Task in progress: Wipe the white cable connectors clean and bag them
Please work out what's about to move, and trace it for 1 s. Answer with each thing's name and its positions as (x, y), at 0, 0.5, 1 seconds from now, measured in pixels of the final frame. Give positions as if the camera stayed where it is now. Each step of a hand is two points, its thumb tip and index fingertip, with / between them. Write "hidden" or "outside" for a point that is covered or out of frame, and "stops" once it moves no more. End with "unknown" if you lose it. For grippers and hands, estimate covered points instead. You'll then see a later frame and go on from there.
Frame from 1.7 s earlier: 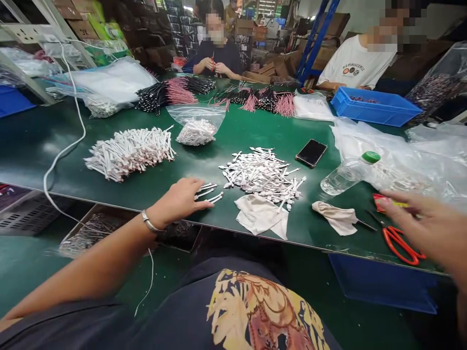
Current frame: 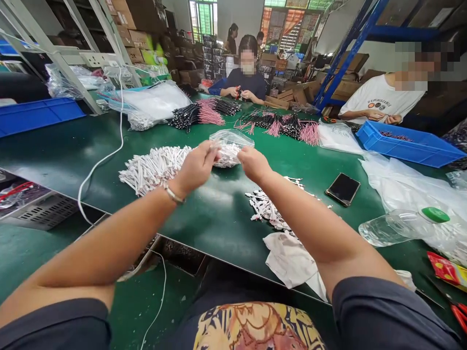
left hand: (217, 151)/(221, 151) (236, 142)/(233, 144) (252, 202)/(265, 195)
right hand: (243, 158)/(238, 161) (242, 156)/(237, 158) (279, 214)/(277, 195)

